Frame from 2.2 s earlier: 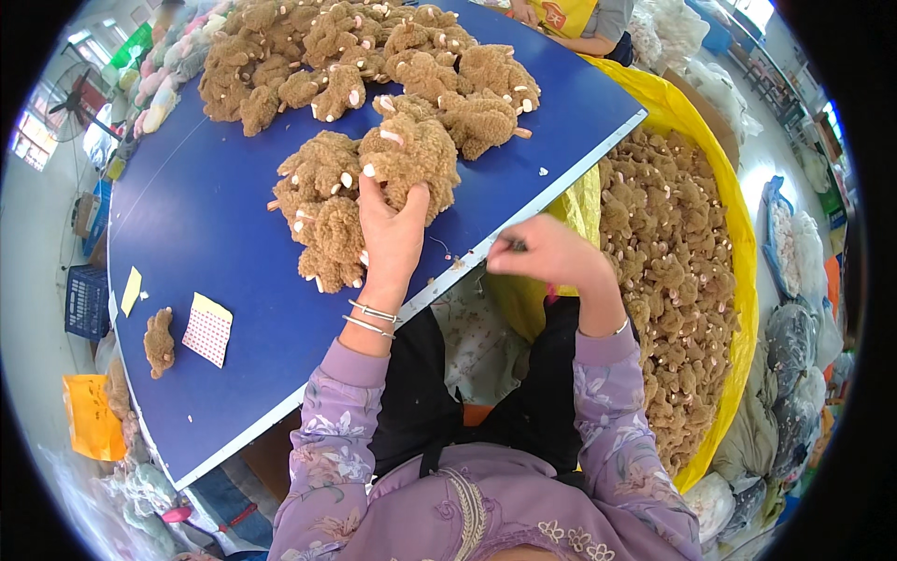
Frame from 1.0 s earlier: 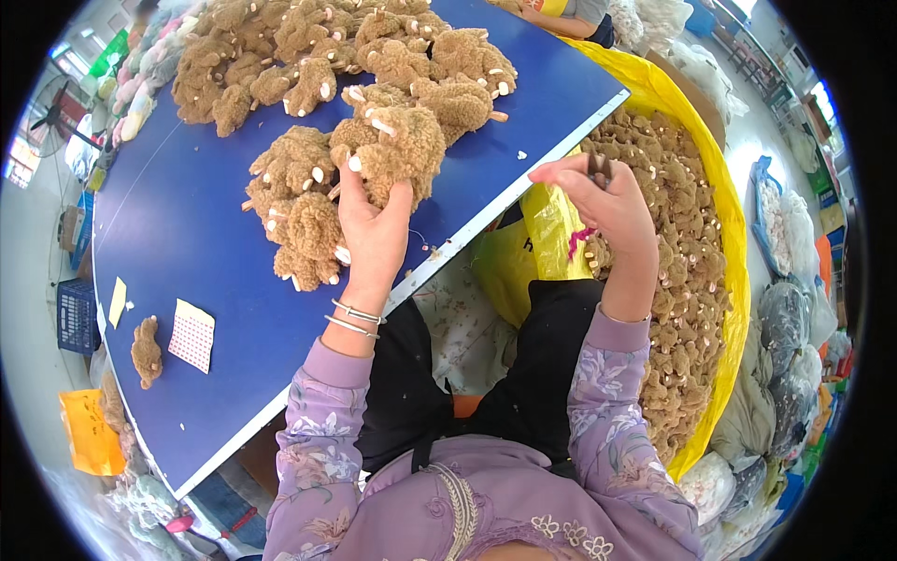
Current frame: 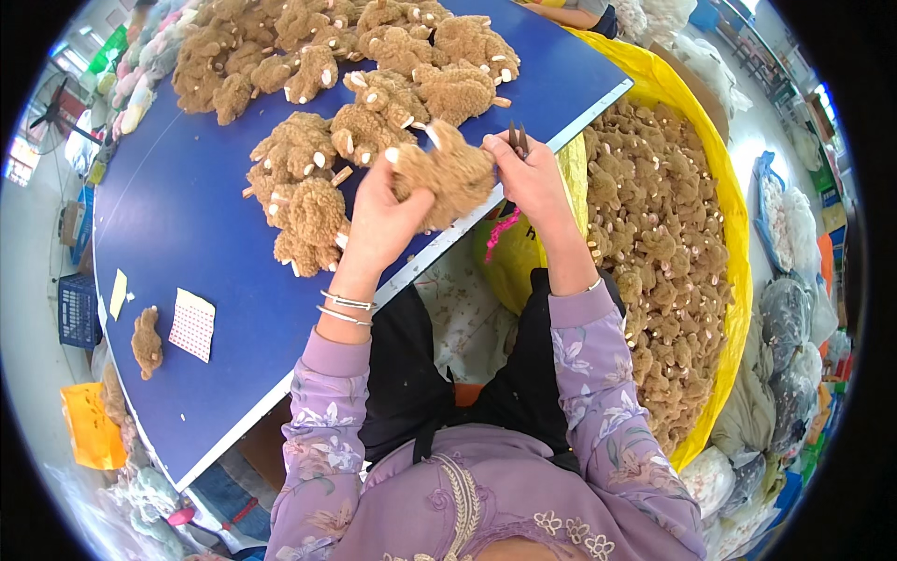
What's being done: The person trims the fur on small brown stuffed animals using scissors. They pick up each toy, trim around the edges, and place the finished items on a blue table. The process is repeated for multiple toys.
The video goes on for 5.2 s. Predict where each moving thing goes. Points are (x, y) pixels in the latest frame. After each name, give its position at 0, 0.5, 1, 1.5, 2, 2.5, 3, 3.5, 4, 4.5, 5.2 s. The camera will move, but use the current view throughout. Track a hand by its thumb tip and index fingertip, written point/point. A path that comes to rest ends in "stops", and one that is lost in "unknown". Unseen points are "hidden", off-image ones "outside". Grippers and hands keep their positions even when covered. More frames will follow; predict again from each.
small dark scissors with pink cord: (519, 143) (525, 142) (531, 141) (571, 136) hidden hidden hidden hidden (536, 150) (528, 154) (508, 153)
brown plush toy: (444, 175) (467, 145) (455, 168) (467, 176) (442, 161) (446, 163) (444, 163) (446, 167) (456, 172) (433, 158) (427, 181)
left hand: (427, 195)/(423, 166) (461, 209)/(467, 191) (455, 195)/(451, 170) (452, 200)/(453, 173) (437, 186)/(434, 161) (439, 189)/(435, 166) (437, 187)/(429, 166) (445, 188)/(435, 170) (441, 194)/(437, 173) (429, 187)/(434, 160) (414, 168)/(421, 149)
right hand: (489, 141)/(487, 159) (480, 141)/(469, 130) (501, 136)/(489, 130) (533, 131)/(525, 143) (526, 133)/(510, 158) (502, 150)/(495, 177) (506, 149)/(499, 170) (504, 150)/(501, 174) (507, 153)/(501, 155) (494, 161)/(496, 142) (476, 163)/(474, 155)

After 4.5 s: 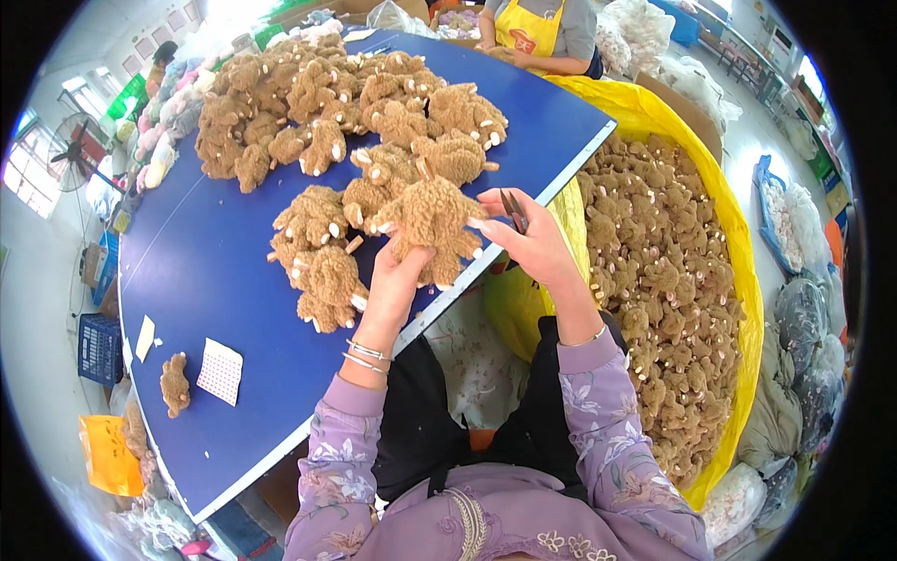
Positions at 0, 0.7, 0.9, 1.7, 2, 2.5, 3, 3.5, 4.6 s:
small dark scissors with pink cord: (514, 213) (497, 215) (494, 220) (502, 206) (495, 210) (510, 202) (537, 190) (502, 202) (486, 229)
brown plush toy: (432, 224) (428, 246) (426, 246) (467, 248) (460, 243) (460, 225) (485, 201) (456, 235) (408, 212)
left hand: (431, 251)/(434, 225) (415, 235)/(421, 217) (423, 235)/(429, 223) (426, 229)/(436, 248) (417, 226)/(428, 239) (421, 230)/(428, 235) (445, 320)/(443, 339) (448, 243)/(454, 244) (428, 229)/(430, 229)
right hand: (484, 223)/(486, 204) (469, 226)/(468, 219) (462, 229)/(465, 219) (474, 225)/(471, 216) (472, 222)/(466, 215) (484, 210)/(479, 201) (512, 188)/(510, 190) (477, 204)/(476, 213) (454, 231)/(469, 222)

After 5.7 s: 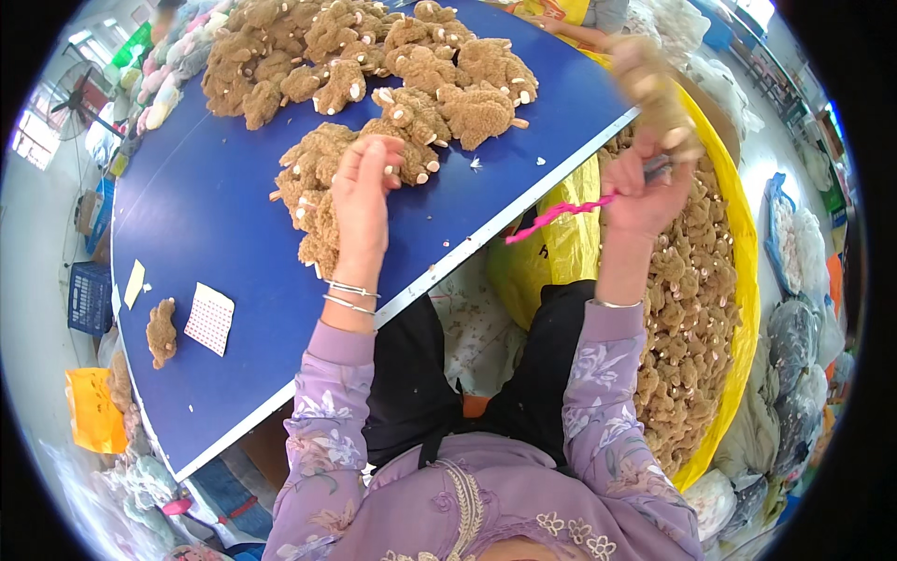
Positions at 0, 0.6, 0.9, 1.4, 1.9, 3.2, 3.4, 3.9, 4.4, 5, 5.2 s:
small dark scissors with pink cord: (655, 168) (480, 177) (482, 181) (497, 190) (502, 192) (491, 190) (477, 194) (530, 166) (524, 169) (535, 175) (545, 170)
brown plush toy: (404, 154) (410, 177) (421, 174) (429, 189) (427, 184) (414, 174) (402, 172) (472, 185) (450, 175) (467, 191) (470, 197)
left hand: (384, 148)/(394, 142) (406, 172)/(390, 166) (418, 171)/(399, 166) (426, 173)/(431, 159) (416, 166)/(416, 150) (394, 158)/(390, 157) (384, 153)/(378, 155) (452, 179)/(449, 163) (424, 170)/(427, 151) (456, 203)/(452, 165) (458, 214)/(461, 185)
right hand: (659, 141)/(628, 127) (443, 193)/(463, 175) (460, 185)/(472, 172) (468, 189)/(474, 172) (465, 202)/(474, 173) (455, 197)/(469, 198) (451, 208)/(467, 214) (495, 176)/(495, 171) (497, 173)/(500, 172) (498, 196)/(501, 184) (514, 178)/(515, 182)

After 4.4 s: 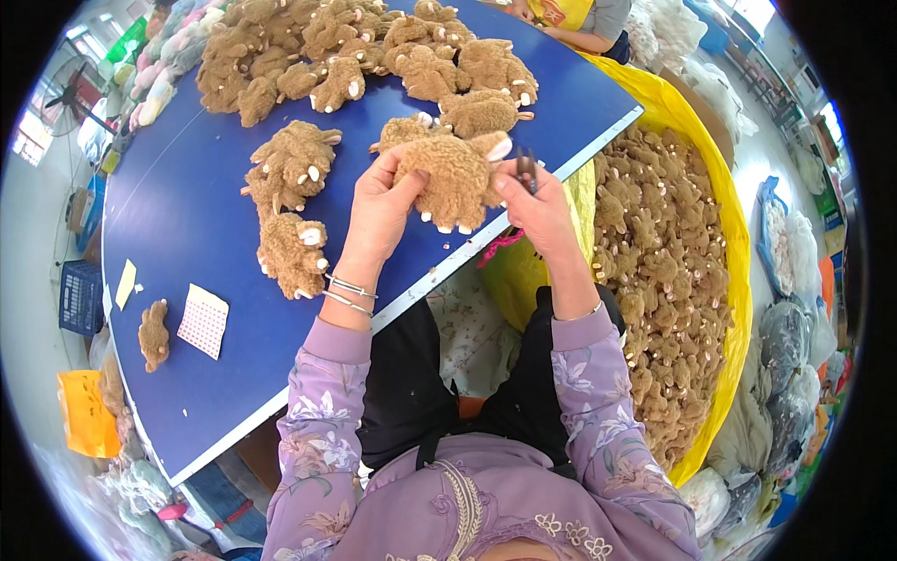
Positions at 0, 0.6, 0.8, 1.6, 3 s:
small dark scissors with pink cord: (526, 171) (537, 177) (546, 173) (519, 159) hidden
brown plush toy: (451, 177) (468, 193) (470, 199) (483, 212) hidden
brown plush toy: (290, 163) (290, 163) (290, 163) (290, 163) (451, 183)
left hand: (424, 171)/(427, 152) (456, 205)/(453, 166) (458, 216)/(461, 187) (463, 189)/(474, 204) (417, 212)/(402, 197)
right hand: (499, 174)/(500, 174) (499, 198)/(502, 186) (515, 180)/(515, 184) (503, 171)/(497, 182) (485, 176)/(464, 160)

